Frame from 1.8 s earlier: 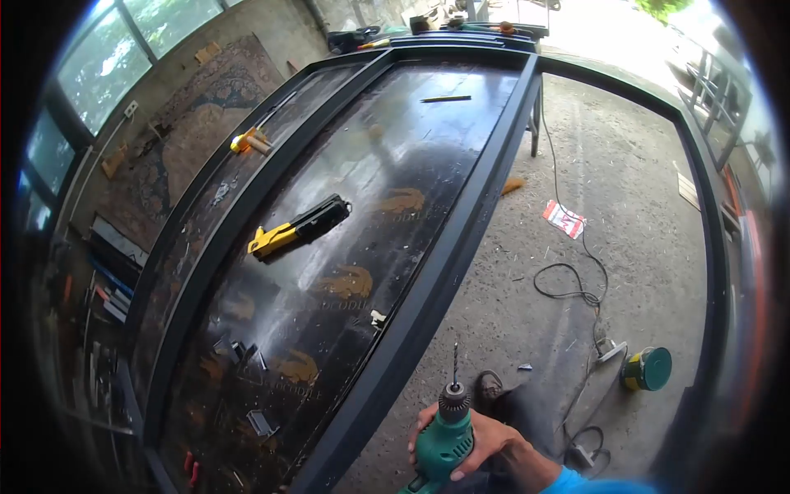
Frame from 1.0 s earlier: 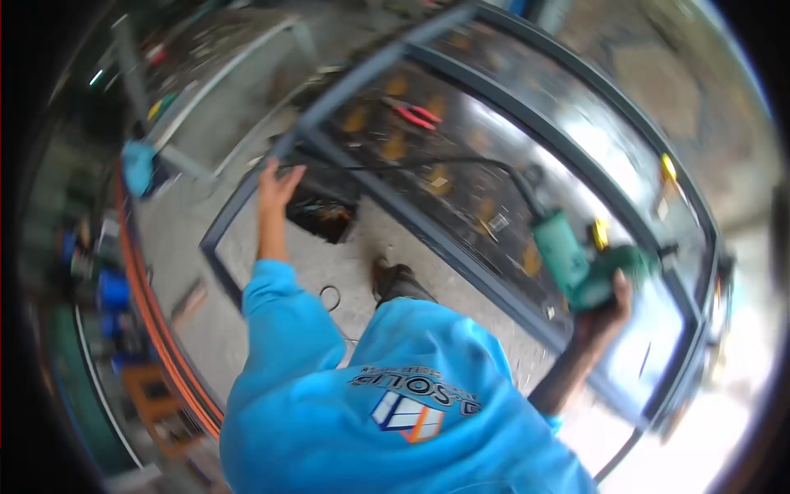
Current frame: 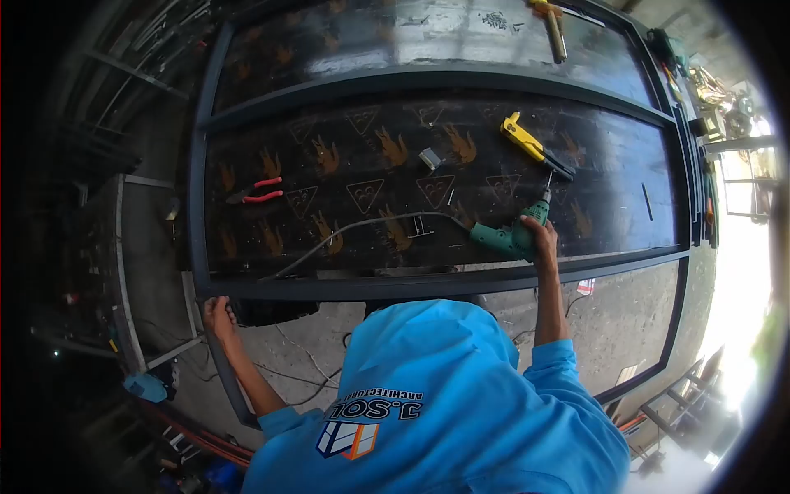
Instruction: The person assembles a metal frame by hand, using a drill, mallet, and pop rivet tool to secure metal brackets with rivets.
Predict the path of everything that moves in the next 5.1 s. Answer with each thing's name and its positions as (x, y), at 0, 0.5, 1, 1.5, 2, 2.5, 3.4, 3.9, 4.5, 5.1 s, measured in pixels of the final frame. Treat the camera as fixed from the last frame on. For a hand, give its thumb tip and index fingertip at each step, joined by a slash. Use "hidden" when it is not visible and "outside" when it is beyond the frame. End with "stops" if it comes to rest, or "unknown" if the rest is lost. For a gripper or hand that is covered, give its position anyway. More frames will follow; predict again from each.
small metal bracket: (430, 158) (430, 158) (426, 135) (372, 88) (368, 88) (368, 87) (362, 128) stops
wooden-handled mallet: (554, 33) (554, 33) (554, 33) (554, 33) (554, 33) (554, 33) (554, 33) (554, 33) (559, 31) (276, 134)
large dark grey metal frame: (438, 79) (438, 79) (438, 79) (438, 79) (438, 79) (438, 79) (438, 79) (438, 79) (438, 79) (340, 84)
left hand: (215, 294)/(214, 296) (257, 277)/(246, 276) (426, 216)/(432, 207) (358, 99)/(357, 74) (366, 92)/(368, 75) (363, 93)/(370, 76) (321, 131)/(310, 106) (252, 119)/(239, 105) (256, 110)/(248, 101) (235, 114)/(227, 108)
right hand: (525, 217)/(525, 215) (508, 187)/(525, 166) (418, 138)/(428, 130) (364, 88)/(374, 83) (365, 91)/(373, 82) (366, 95)/(373, 90) (522, 151)/(528, 132) (543, 44)/(569, 38) (572, 51)/(574, 50) (336, 156)/(338, 139)

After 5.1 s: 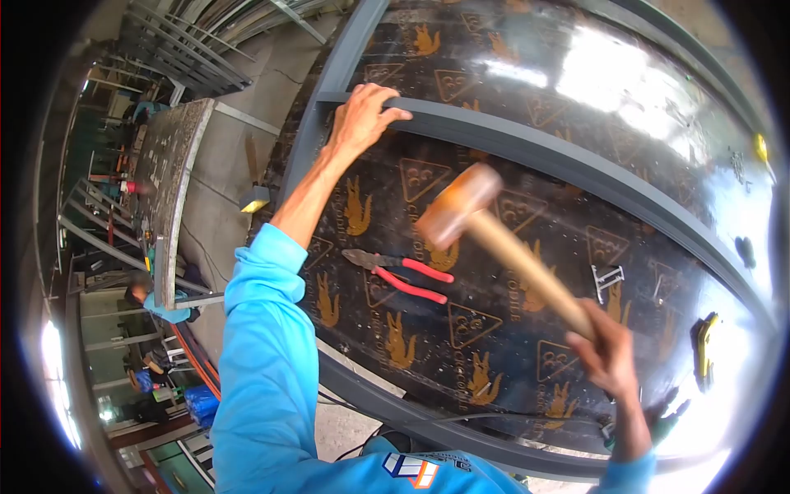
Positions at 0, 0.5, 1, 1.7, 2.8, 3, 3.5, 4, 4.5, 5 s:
green electric drill: (660, 429) (660, 429) (660, 429) (651, 436) (641, 437) (641, 437) (641, 437) (641, 437) (650, 435) (650, 436)
wooden-handled mallet: (500, 241) (370, 156) (396, 141) (410, 149) stops
amber-handled screwdriver: hidden hidden (750, 264) (750, 264) (753, 308) (757, 309) hidden hidden hidden hidden
large dark grey metal frame: (599, 173) (577, 137) (649, 197) (695, 222) (735, 254) (739, 255) (740, 262) (591, 122) stops
left hand: (407, 116)/(393, 97) (402, 93)/(388, 73) (397, 96)/(387, 80) (581, 186)/(580, 155) (762, 316)/(766, 290) (765, 313)/(767, 295) (767, 315)/(768, 299) unknown
right hand: (574, 338)/(585, 301) (399, 202)/(413, 179) (419, 184)/(436, 159) (662, 435)/(671, 432) (753, 328)/(753, 327) (754, 331)/(753, 328) unknown

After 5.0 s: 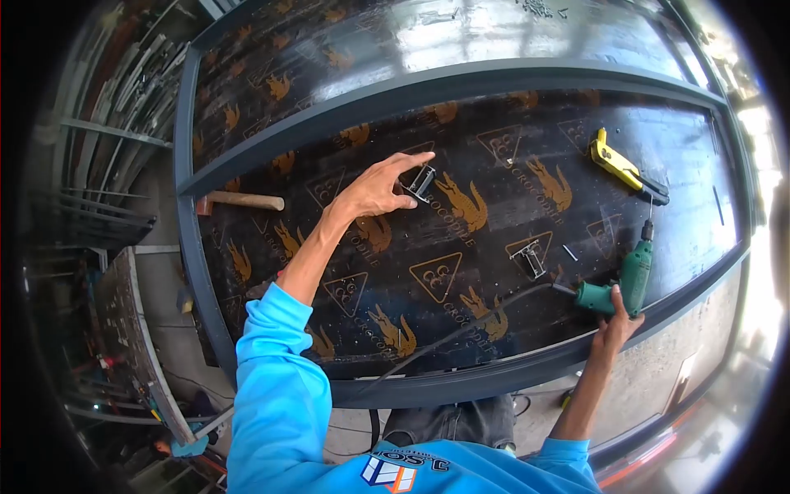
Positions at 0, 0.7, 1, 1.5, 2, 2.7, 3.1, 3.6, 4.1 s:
green electric drill: (631, 279) (545, 302) (448, 261) (439, 230) (435, 227) (431, 217) stops
small metal bracket: (420, 183) (413, 112) (414, 109) (413, 108) (415, 108) (418, 108) (417, 107) (418, 107) hidden
left hand: (414, 206)/(432, 158) (411, 118)/(415, 89) (414, 114)/(415, 89) (421, 114)/(412, 87) (416, 111)/(413, 87) (411, 109)/(411, 88) (413, 113)/(411, 87) (422, 116)/(410, 88) unknown
right hand: (616, 287)/(636, 299) (532, 349)/(521, 321) (437, 304)/(422, 270) (420, 265)/(419, 232) (419, 260)/(423, 227) (415, 252)/(418, 218) (414, 249)/(416, 217) (414, 247)/(420, 213) (412, 244)/(420, 212)

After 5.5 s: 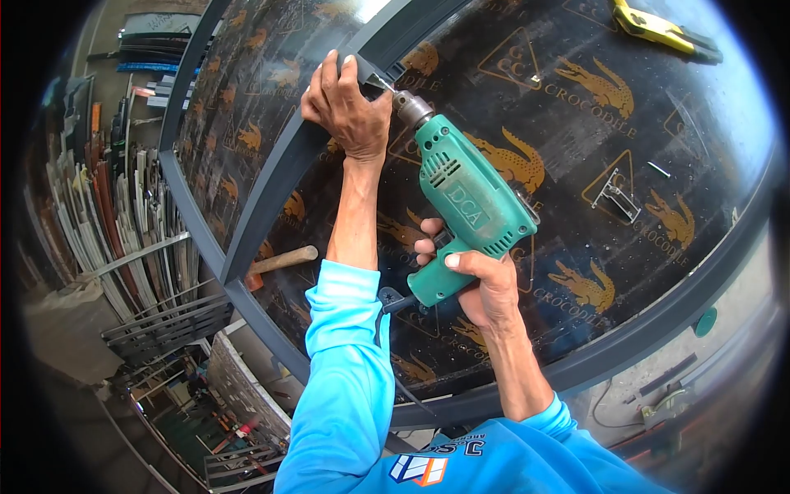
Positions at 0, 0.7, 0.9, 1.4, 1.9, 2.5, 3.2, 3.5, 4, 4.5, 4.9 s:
green electric drill: (469, 195) (470, 191) (461, 185) (455, 180) stops
right hand: (454, 261)/(445, 208) (454, 258)/(445, 207) (444, 250)/(439, 201) (440, 244)/(434, 195) stops

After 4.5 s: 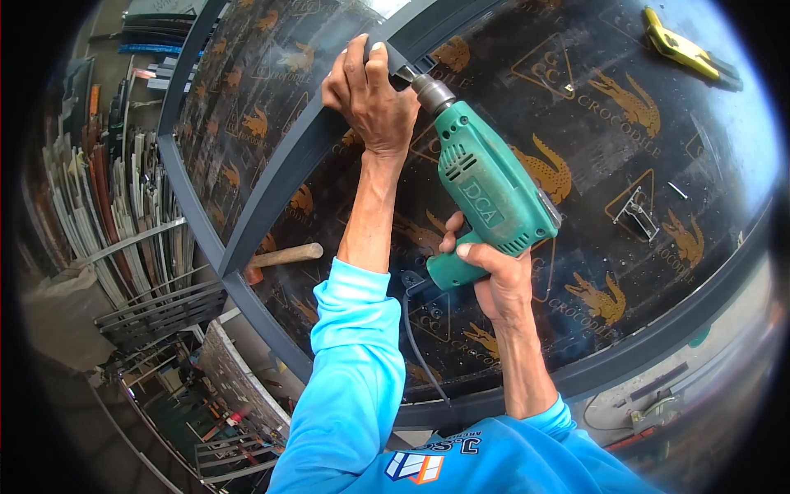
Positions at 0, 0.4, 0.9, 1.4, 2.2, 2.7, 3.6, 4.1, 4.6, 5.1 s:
green electric drill: (489, 185) (490, 184) (490, 183) (490, 186) (517, 219) (511, 217) (484, 192) stops
right hand: (467, 253)/(466, 198) (468, 253)/(466, 199) (466, 253)/(465, 200) (471, 257)/(468, 197) (502, 282)/(497, 224) (499, 280)/(492, 223) (467, 251)/(458, 203) stops

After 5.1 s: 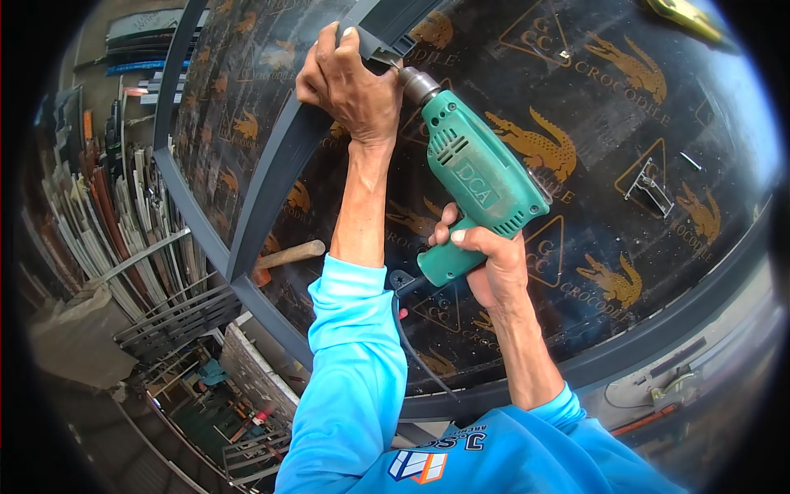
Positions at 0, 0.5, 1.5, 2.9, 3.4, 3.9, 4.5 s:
green electric drill: (478, 173) (477, 173) (477, 174) (530, 199) (493, 176) (488, 172) (494, 167)
small metal bracket: (385, 47) (384, 48) (384, 49) (587, 41) stops
left hand: (394, 60)/(362, 35) (395, 59)/(362, 35) (396, 58)/(361, 35) (367, 64)/(326, 34) (371, 62)/(333, 45) (378, 69)/(339, 52) (379, 86)/(348, 67)
right hand: (462, 237)/(453, 188) (462, 237)/(453, 189) (461, 236)/(453, 189) (516, 267)/(501, 206) (483, 242)/(471, 183) (481, 238)/(469, 182) (479, 229)/(475, 184)

